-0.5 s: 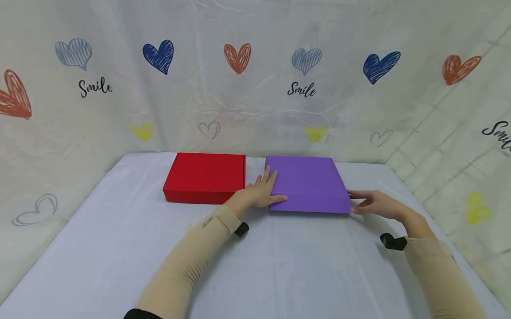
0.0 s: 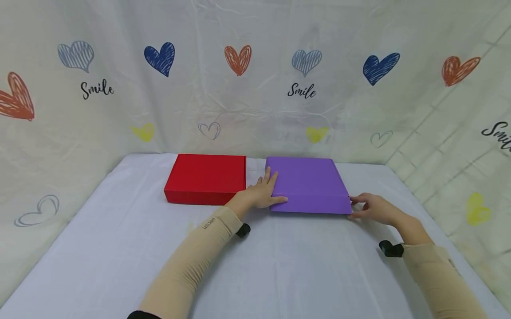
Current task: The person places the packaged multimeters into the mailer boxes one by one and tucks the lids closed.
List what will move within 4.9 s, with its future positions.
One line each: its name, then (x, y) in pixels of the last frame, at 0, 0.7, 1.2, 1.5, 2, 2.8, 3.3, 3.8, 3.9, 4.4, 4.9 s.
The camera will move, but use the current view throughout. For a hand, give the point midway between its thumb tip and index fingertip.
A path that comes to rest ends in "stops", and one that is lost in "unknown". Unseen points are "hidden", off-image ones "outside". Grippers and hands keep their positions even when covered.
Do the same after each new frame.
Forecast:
right hand: (357, 208) (358, 209) (358, 210) (358, 211) (360, 208) (351, 195) (347, 193) (341, 192) stops

